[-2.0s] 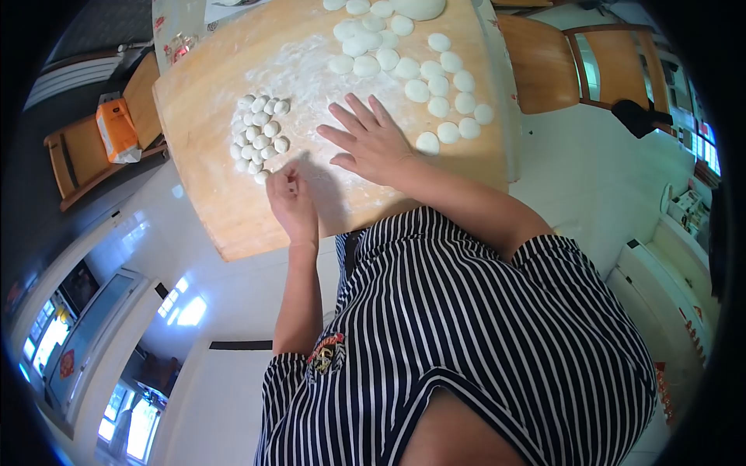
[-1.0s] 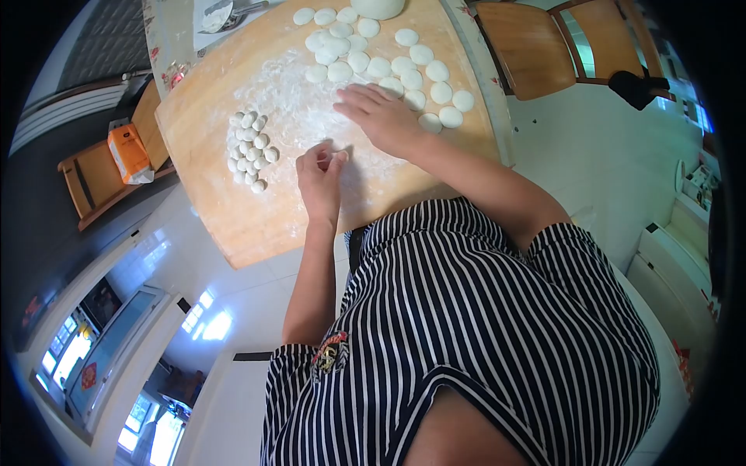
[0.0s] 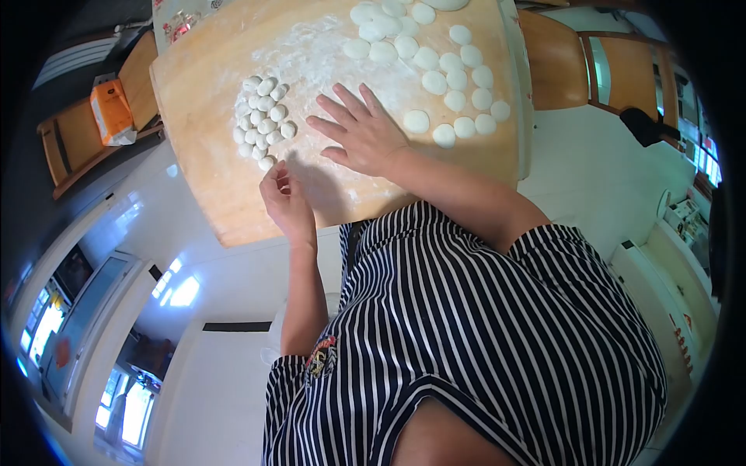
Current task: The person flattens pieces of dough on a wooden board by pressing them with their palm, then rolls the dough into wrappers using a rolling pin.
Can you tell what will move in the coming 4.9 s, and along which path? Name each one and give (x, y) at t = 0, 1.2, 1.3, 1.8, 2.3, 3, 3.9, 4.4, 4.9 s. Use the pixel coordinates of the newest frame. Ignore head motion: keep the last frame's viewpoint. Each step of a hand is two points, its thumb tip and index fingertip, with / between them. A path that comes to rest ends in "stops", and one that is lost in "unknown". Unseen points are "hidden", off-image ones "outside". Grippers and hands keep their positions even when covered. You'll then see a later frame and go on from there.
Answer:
small white dough piece: (288, 129) (333, 150) (312, 144) (265, 183) (350, 139) hidden hidden (394, 136) (394, 136)
small white dough piece: hidden (263, 164) (263, 164) (263, 164) (263, 164) (265, 165) (346, 141) hidden hidden
left hand: (292, 178)/(282, 163) (337, 149)/(332, 137) (321, 148)/(313, 139) (274, 184)/(266, 172) (357, 143)/(358, 126) (263, 173)/(260, 167) (349, 152)/(345, 131) (312, 170)/(303, 161) (266, 174)/(264, 177)
right hand: (326, 152)/(310, 119) (402, 149)/(384, 124) (399, 134)/(389, 104) (331, 123)/(334, 82) (381, 158)/(374, 131) (313, 130)/(305, 96) (384, 128)/(375, 106) (312, 123)/(311, 91) (306, 137)/(302, 102)

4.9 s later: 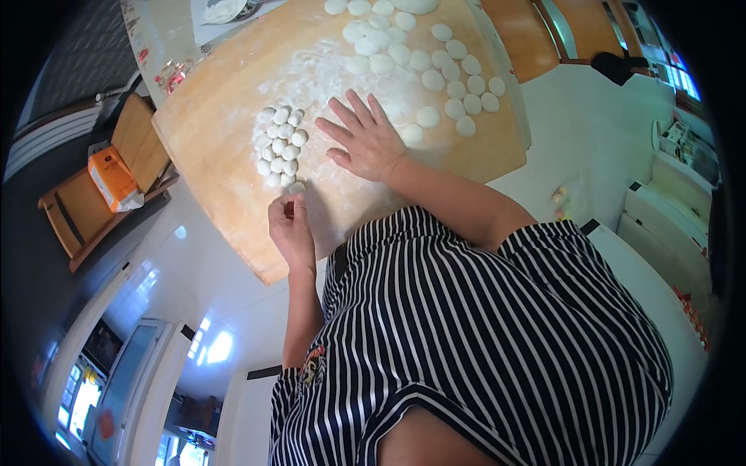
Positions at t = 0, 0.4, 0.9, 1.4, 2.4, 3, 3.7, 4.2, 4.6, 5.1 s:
small white dough piece: (296, 188) (298, 188) (377, 152) (375, 151) hidden hidden (423, 143) stops
small white dough piece: hidden hidden (299, 137) (299, 137) (299, 137) (329, 142) (365, 148) (364, 155) hidden hidden
left hand: (300, 196)/(298, 200) (310, 189)/(285, 192) (383, 158)/(372, 145) (387, 163)/(368, 144) (340, 195)/(320, 188) (304, 150)/(303, 134) (378, 153)/(370, 136) (373, 165)/(366, 141) (343, 178)/(335, 162) (326, 186)/(324, 175)
right hand: (331, 154)/(319, 122) (388, 128)/(372, 105) (442, 130)/(437, 110) (406, 128)/(394, 109) (333, 154)/(320, 122) (404, 125)/(394, 104) (432, 131)/(424, 114) (404, 126)/(391, 113) (353, 131)/(363, 98) (328, 162)/(330, 119)

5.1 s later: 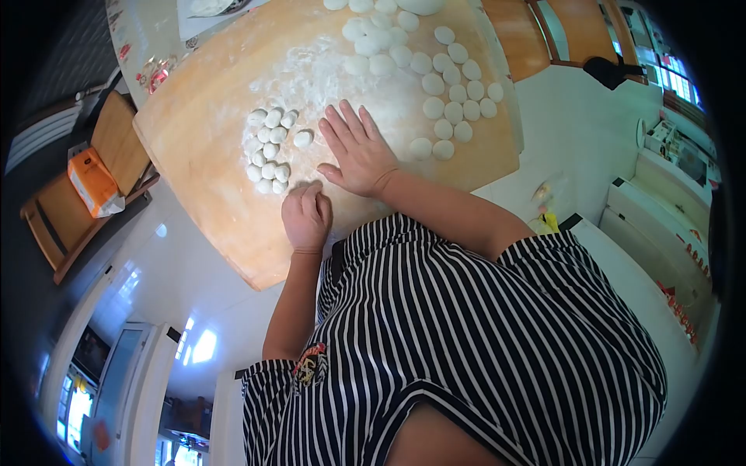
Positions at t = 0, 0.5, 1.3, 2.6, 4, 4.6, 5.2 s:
small white dough piece: (303, 139) (303, 139) (362, 146) hidden (394, 87) stops
small white dough piece: (289, 119) (289, 119) (289, 119) (289, 119) (336, 141) (351, 142) hidden
left hand: (319, 192)/(318, 182) (310, 176)/(303, 167) (367, 152)/(360, 136) (334, 181)/(327, 180) (350, 144)/(331, 127) (365, 153)/(352, 137) (334, 186)/(325, 177)
right hand: (322, 168)/(325, 122) (356, 129)/(347, 98) (441, 134)/(443, 105) (319, 142)/(309, 106) (417, 131)/(407, 116) (409, 136)/(396, 122) (328, 133)/(330, 101)

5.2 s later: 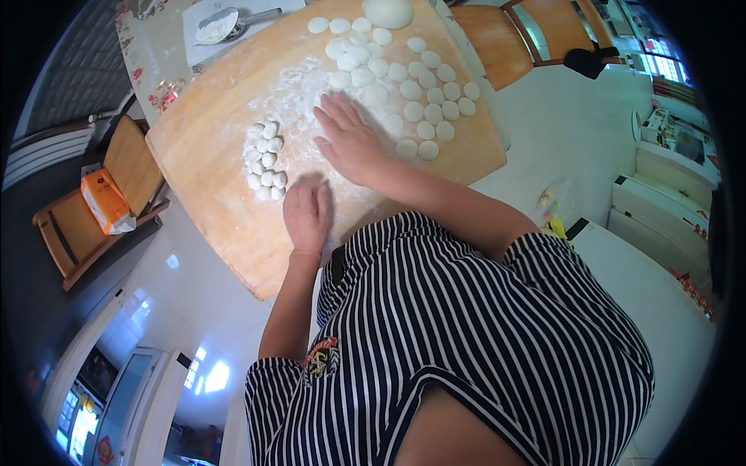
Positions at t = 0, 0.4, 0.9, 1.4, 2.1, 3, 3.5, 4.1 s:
small white dough piece: (275, 144) (275, 144) (275, 144) (309, 152) (357, 165) hidden hidden (381, 141)
left hand: (327, 188)/(319, 180) (312, 196)/(310, 186) (310, 195)/(309, 186) (276, 150)/(278, 132) (366, 173)/(357, 158) (315, 198)/(310, 192) (290, 192)/(284, 178) (295, 168)/(291, 157)
right hand: (318, 138)/(318, 111) (305, 159)/(299, 122) (320, 145)/(301, 124) (401, 113)/(392, 93) (394, 138)/(383, 124) (314, 178)/(295, 152) (363, 130)/(334, 117) (420, 142)/(409, 127)

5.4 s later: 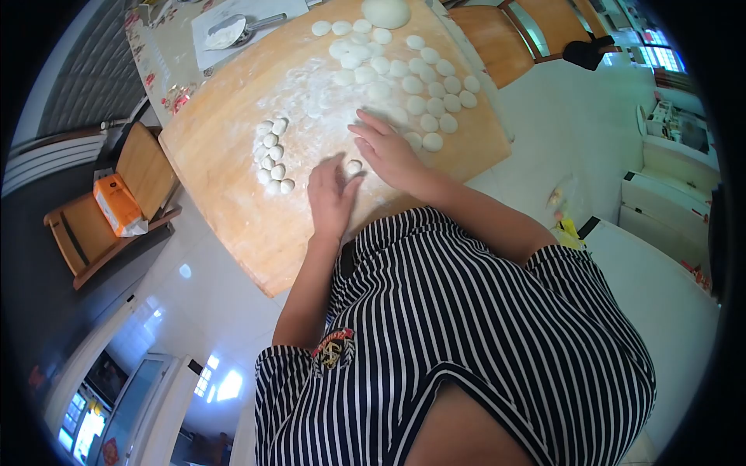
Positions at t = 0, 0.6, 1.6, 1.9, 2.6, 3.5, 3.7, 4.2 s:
small white dough piece: (277, 171) (277, 171) (325, 167) (339, 167) hidden hidden hidden hidden
left hand: (355, 178)/(346, 160) (300, 207)/(294, 211) (316, 188)/(308, 178) (348, 180)/(342, 165) (364, 189)/(356, 177) (294, 215)/(290, 205) (292, 214)/(286, 205) (283, 190)/(286, 169)
right hand: (361, 143)/(350, 129) (312, 179)/(300, 144) (374, 152)/(354, 136) (382, 151)/(364, 135) (347, 164)/(336, 143) (309, 187)/(301, 148) (311, 182)/(303, 148) (355, 101)/(338, 92)

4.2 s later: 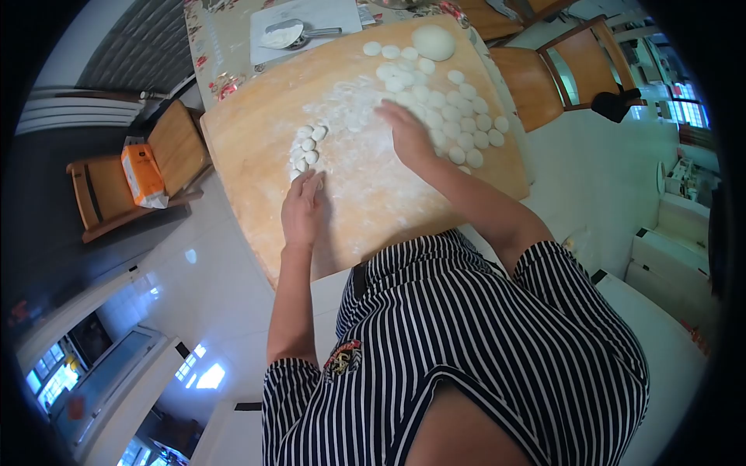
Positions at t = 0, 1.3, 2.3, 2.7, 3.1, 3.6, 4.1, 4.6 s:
small white dough piece: (303, 190) (303, 190) (391, 183) (419, 168) stops
small white dough piece: (297, 178) (297, 178) (297, 178) (297, 178) (297, 178) (297, 178) (300, 180) (385, 189)
left hand: (312, 192)/(320, 174) (320, 215)/(313, 214) (393, 187)/(394, 173) (396, 191)/(387, 173) (298, 205)/(294, 200) (299, 204)/(295, 200) (315, 179)/(296, 170) (388, 194)/(383, 174)
right hand: (393, 123)/(379, 112) (354, 193)/(342, 164) (424, 150)/(413, 127) (427, 154)/(426, 132) (353, 191)/(341, 162) (351, 189)/(339, 162) (412, 147)/(397, 130) (432, 148)/(424, 130)

